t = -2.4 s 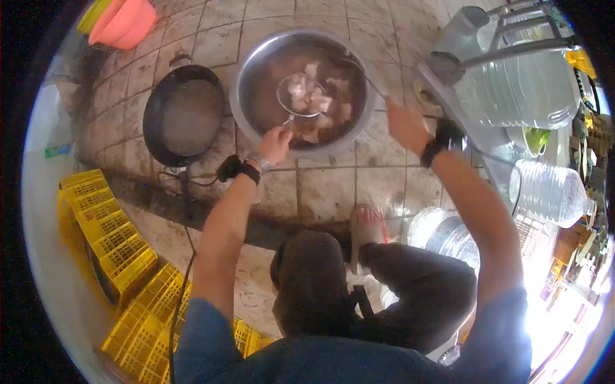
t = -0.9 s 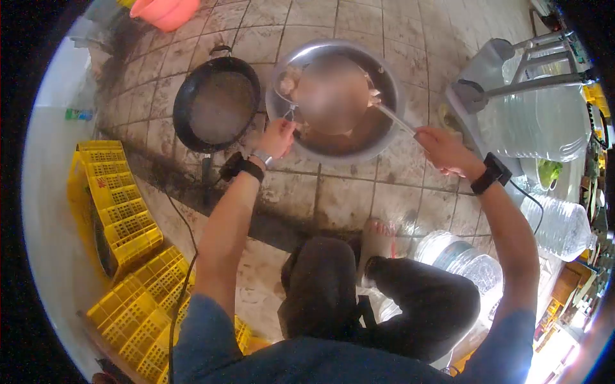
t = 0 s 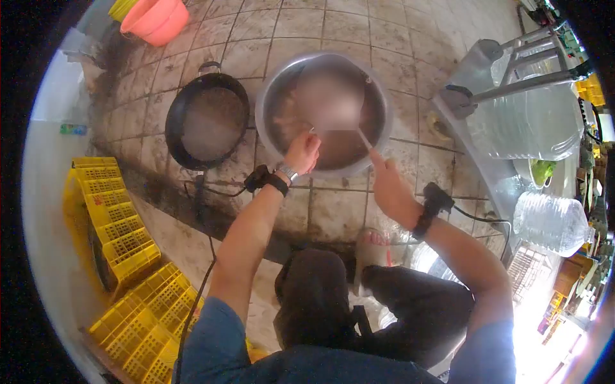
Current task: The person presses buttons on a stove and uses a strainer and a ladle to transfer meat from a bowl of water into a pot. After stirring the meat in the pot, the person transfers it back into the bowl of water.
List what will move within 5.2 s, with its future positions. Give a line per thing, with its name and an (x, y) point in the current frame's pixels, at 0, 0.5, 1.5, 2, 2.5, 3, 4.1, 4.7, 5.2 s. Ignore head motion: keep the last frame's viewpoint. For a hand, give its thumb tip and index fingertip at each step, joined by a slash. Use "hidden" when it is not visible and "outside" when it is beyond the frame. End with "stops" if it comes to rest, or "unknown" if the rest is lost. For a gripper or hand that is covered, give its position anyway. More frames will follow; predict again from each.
wire mesh strainer: (315, 117) (311, 99) (303, 100) (310, 109) (321, 92) hidden hidden hidden hidden
long-handled metal ladle spatula: (361, 136) (366, 139) (362, 129) (377, 112) (413, 91) hidden hidden hidden hidden
heap of meat chunks: (325, 98) (324, 91) (318, 87) (319, 92) (334, 77) hidden hidden hidden hidden
left hand: (321, 137)/(318, 144) (309, 131)/(305, 138) (300, 135)/(297, 142) (303, 142)/(300, 148) (314, 143)/(309, 151) unknown
right hand: (385, 179)/(379, 151) (395, 172)/(388, 165) (403, 175)/(390, 163) (420, 162)/(410, 148) (458, 148)/(452, 118) unknown

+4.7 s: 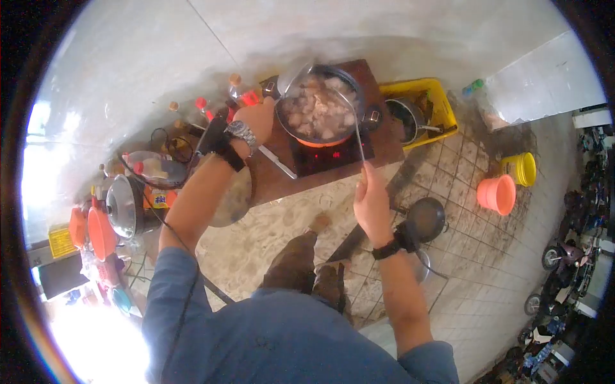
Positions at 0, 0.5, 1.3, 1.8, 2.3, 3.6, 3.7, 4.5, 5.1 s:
wire mesh strainer: (294, 81) (288, 81) (448, 192) (465, 242) (419, 227) (422, 267) (422, 268) (410, 265) (406, 266)
long-handled metal ladle spatula: (357, 129) (348, 127) (436, 264) (410, 312) (404, 293) (414, 290) (413, 291) (399, 289) (411, 292)
left hand: (266, 114)/(264, 107) (264, 122)/(258, 119) (411, 218)/(408, 221) (441, 248)/(441, 243) (400, 230)/(402, 226) (421, 256)/(424, 255) (421, 257)/(424, 256) (409, 254)/(410, 250) (401, 257)/(400, 253)
right hand: (362, 183)/(369, 163) (349, 173)/(356, 155) (405, 288)/(415, 285) (390, 319)/(393, 319) (389, 294)/(393, 296) (407, 295)/(409, 294) (407, 295)/(409, 294) (397, 295)/(397, 293) (401, 297)/(405, 296)

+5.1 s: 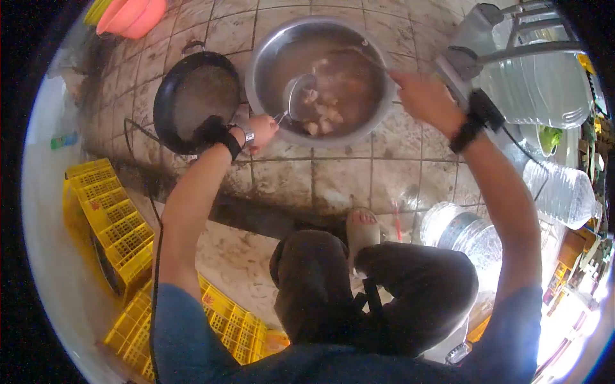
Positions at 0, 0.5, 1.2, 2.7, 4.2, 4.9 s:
wire mesh strainer: (300, 99) (277, 80) (293, 98) (309, 115) hidden hidden
long-handled metal ladle spatula: (369, 59) (362, 63) (362, 125) (347, 120) hidden hidden
left hand: (278, 128)/(270, 137) (253, 111)/(252, 108) (272, 119)/(262, 119) (305, 141)/(298, 146) unknown
right hand: (400, 89)/(390, 74) (381, 62)/(375, 62) (390, 143)/(384, 143) (372, 170)/(369, 140) unknown

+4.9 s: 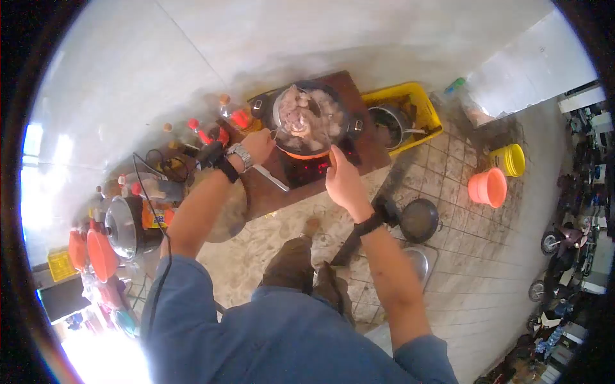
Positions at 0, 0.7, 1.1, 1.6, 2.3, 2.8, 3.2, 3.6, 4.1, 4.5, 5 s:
wire mesh strainer: (293, 114) (288, 102) (276, 95) (258, 101) (310, 112) (433, 263) (427, 270) (418, 266) (404, 268) (407, 271) (420, 268)
long-handled metal ladle spatula: (325, 131) (342, 131) (344, 126) (333, 120) (397, 162) (415, 311) (406, 297) (410, 283) (400, 292) (411, 291) (408, 291)
left hand: (274, 140)/(267, 139) (269, 126)/(262, 123) (254, 118)/(248, 114) (241, 134)/(236, 139) (280, 157)/(275, 162) (411, 265)/(409, 262) (421, 263)/(421, 260) (416, 257)/(416, 255) (404, 259)/(404, 257) (405, 263)/(406, 261) (419, 259)/(420, 256)
right hand: (332, 169)/(336, 146) (340, 166)/(347, 148) (346, 180)/(354, 156) (344, 174)/(348, 152) (377, 218)/(389, 202) (399, 317)/(401, 316) (396, 299)/(401, 298) (402, 289)/(406, 287) (397, 300)/(397, 298) (403, 299)/(407, 297) (401, 300)/(405, 296)

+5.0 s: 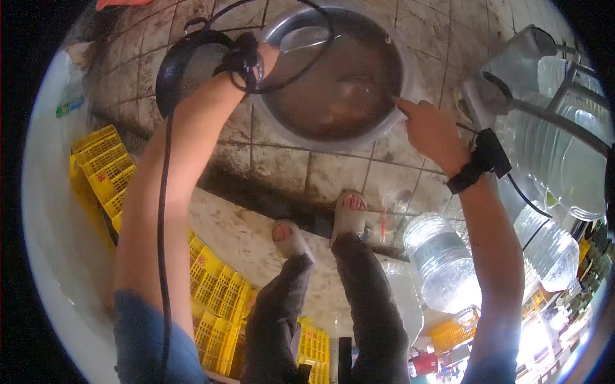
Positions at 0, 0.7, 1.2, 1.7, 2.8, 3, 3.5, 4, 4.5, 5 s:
wire mesh strainer: (304, 40) (315, 25) (301, 88) (317, 110) (232, 23) hidden hidden hidden hidden hidden
long-handled metal ladle spatula: (379, 89) (394, 58) (392, 107) (374, 134) hidden hidden hidden hidden hidden hidden
small heap of meat chunks: (338, 110) (338, 110) (338, 110) (340, 113) outside hidden hidden hidden hidden hidden
left hand: (267, 57)/(263, 57) (275, 41)/(271, 41) (267, 106)/(261, 104) (294, 132)/(286, 138) (183, 321)/(187, 323) unknown
right hand: (414, 121)/(402, 101) (418, 93)/(413, 80) (409, 125)/(403, 119) (388, 174)/(389, 162) unknown

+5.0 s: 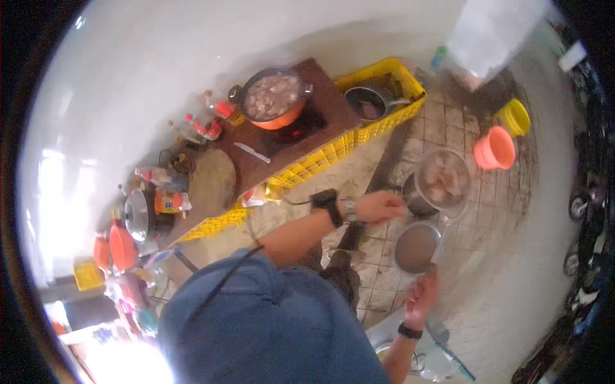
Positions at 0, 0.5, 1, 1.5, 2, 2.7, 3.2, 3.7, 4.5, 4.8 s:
wire mesh strainer: (441, 180) (226, 82) (228, 78) (231, 77) (204, 100) (207, 97) (382, 151) (414, 254) (421, 259) (420, 261)
long-handled metal ladle spatula: (441, 240) (307, 111) (266, 92) (283, 96) (262, 89) (255, 99) (304, 113) hidden hidden hidden
small heap of meat chunks: (444, 179) (231, 81) (243, 85) (251, 88) hidden hidden hidden hidden hidden hidden
left hand: (404, 213)/(394, 217) (227, 111)/(227, 117) (225, 104)/(231, 104) (229, 99)/(227, 103) (222, 124)/(224, 131) (216, 138)/(218, 143) (363, 197)/(364, 198) (372, 229)/(371, 230) (379, 241)/(378, 242) (373, 241)/(372, 241)
right hand: (429, 278)/(435, 267) (317, 163)/(331, 150) (280, 131)/(289, 116) (298, 134)/(301, 117) (277, 124)/(283, 109) (261, 124)/(264, 130) (367, 196)/(357, 190) (394, 259)/(389, 258) (407, 259)/(405, 263) (401, 265)/(400, 271)

